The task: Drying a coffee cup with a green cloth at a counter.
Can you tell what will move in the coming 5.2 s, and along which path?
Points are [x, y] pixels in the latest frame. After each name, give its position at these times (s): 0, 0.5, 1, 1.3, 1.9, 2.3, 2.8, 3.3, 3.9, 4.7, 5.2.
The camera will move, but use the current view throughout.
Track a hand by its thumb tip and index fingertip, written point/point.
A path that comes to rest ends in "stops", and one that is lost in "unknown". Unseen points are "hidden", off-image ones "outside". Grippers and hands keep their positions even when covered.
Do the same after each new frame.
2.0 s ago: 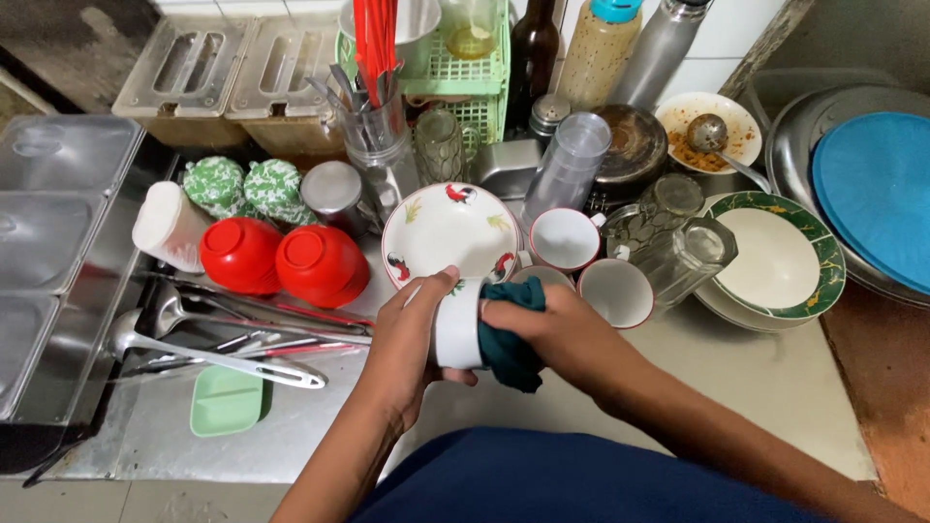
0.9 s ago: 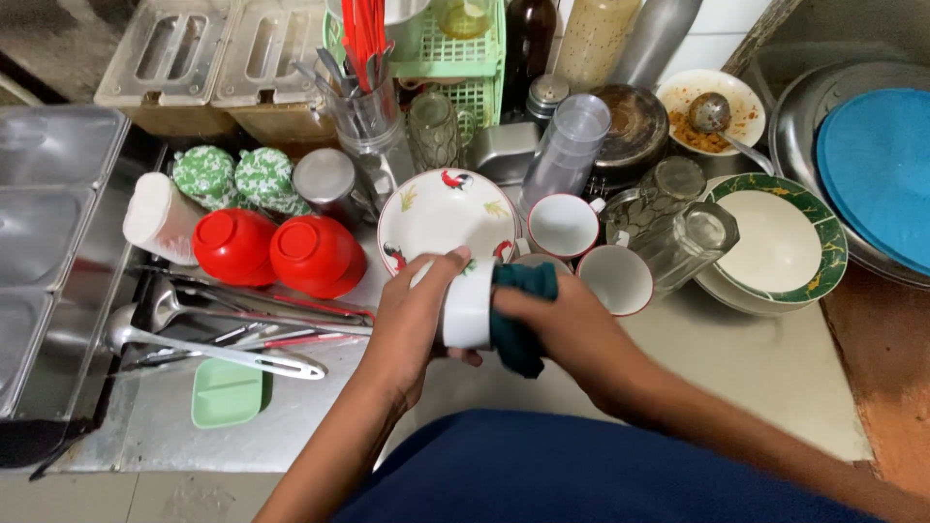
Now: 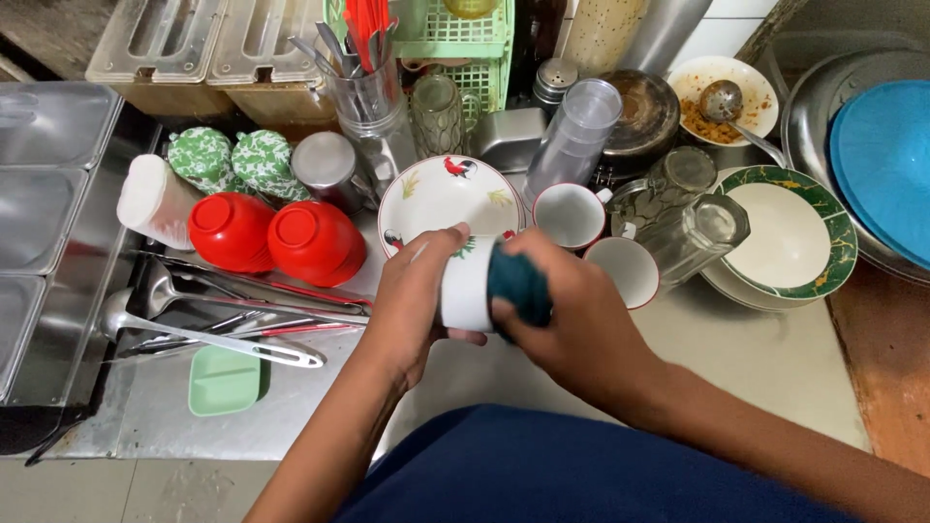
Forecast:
white coffee cup with green print: [466, 283] [464, 281] [477, 271] [454, 272] [455, 283] [445, 278] [455, 276] [467, 274] [470, 284] [497, 261] [502, 238]
dark green cloth: [517, 289] [521, 293] [557, 230] [602, 223] [572, 213] [532, 215] [467, 268] [533, 190] [534, 164] [570, 288] [541, 318]
left hand: [459, 229]/[479, 242] [459, 225]/[479, 241] [454, 226]/[489, 215] [426, 236]/[459, 233] [451, 265]/[484, 243] [410, 216]/[470, 214] [419, 219]/[480, 221] [411, 235]/[477, 207] [425, 262]/[484, 225] [509, 270]/[501, 186] [516, 244]/[501, 191]
right hand: [493, 306]/[502, 258] [490, 281]/[496, 271] [607, 209]/[570, 210] [688, 203]/[585, 171] [561, 219]/[544, 188] [531, 253]/[499, 207] [449, 307]/[470, 214] [521, 173]/[500, 155] [504, 188]/[494, 175] [540, 203]/[494, 237] [536, 235]/[491, 283]

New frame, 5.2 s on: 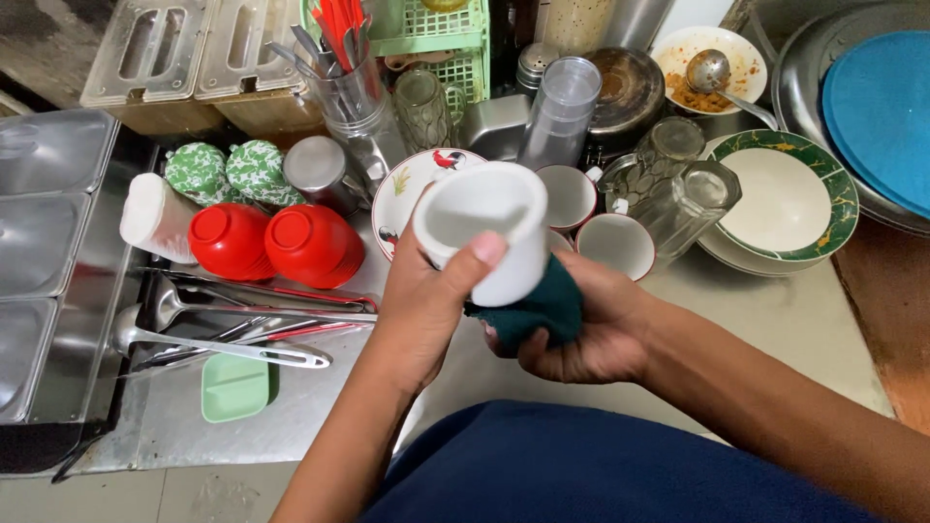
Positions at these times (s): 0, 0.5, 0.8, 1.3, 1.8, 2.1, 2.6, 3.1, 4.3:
white coffee cup with green print: [484, 232] [440, 230] [475, 256] [449, 235] [452, 251] [451, 253] [466, 256] [464, 249] [471, 286]
dark green cloth: [532, 309] [532, 286] [555, 201] [511, 237] [530, 254] [535, 251] [550, 244] [543, 199] [515, 237]
left hand: [495, 237]/[482, 186] [452, 201]/[453, 178] [467, 197]/[481, 193] [417, 196]/[472, 198] [410, 199]/[407, 222] [411, 201]/[394, 197] [430, 212]/[456, 208] [414, 213]/[427, 253] [430, 249]/[448, 282]
right hand: [522, 228]/[480, 278] [535, 219]/[500, 249] [531, 200]/[518, 189] [469, 285]/[482, 215] [491, 280]/[495, 219] [501, 269]/[498, 219] [524, 246]/[513, 206] [485, 239]/[498, 247] [481, 287]/[500, 237]

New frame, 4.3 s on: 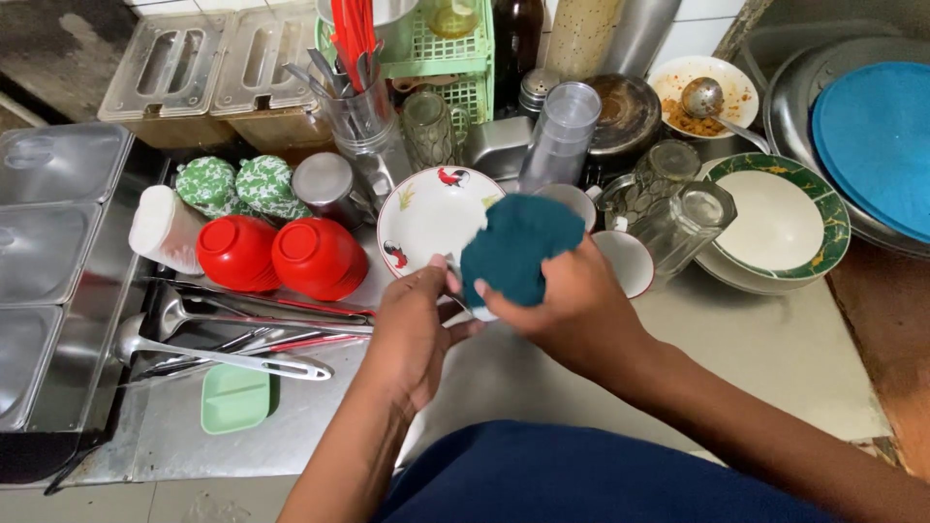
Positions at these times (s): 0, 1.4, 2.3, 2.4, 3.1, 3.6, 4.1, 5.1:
white coffee cup with green print: [474, 295] [465, 257] [429, 297] [432, 304] [475, 370] [467, 366] [460, 356] [621, 324]
dark green cloth: [517, 247] [558, 226] [506, 277] [513, 276] [532, 305] [533, 331] [539, 347] [544, 308]
left hand: [435, 258]/[451, 291] [406, 229]/[419, 264] [404, 234]/[455, 232] [411, 243]/[462, 244] [450, 347]/[464, 304] [444, 363]/[463, 314] [442, 348]/[442, 313] [602, 314]/[584, 274]
right hand: [484, 294]/[503, 247] [507, 276]/[505, 248] [455, 328]/[456, 277] [461, 315]/[475, 260] [501, 300]/[486, 291] [503, 305]/[500, 331] [549, 372]/[568, 323] [640, 312]/[598, 314]

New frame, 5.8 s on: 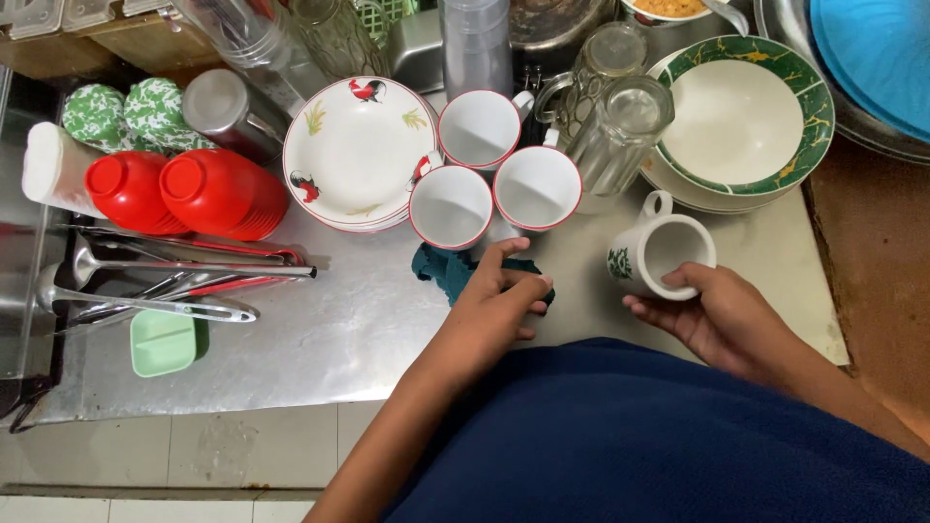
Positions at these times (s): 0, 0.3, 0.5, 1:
left hand: [547, 281]/[528, 245] [540, 292]/[524, 260] [539, 298]/[527, 270] [533, 304]/[525, 281]
right hand: [671, 276]/[656, 270] [666, 264]/[662, 253] [653, 267]/[668, 250] [645, 288]/[701, 219]

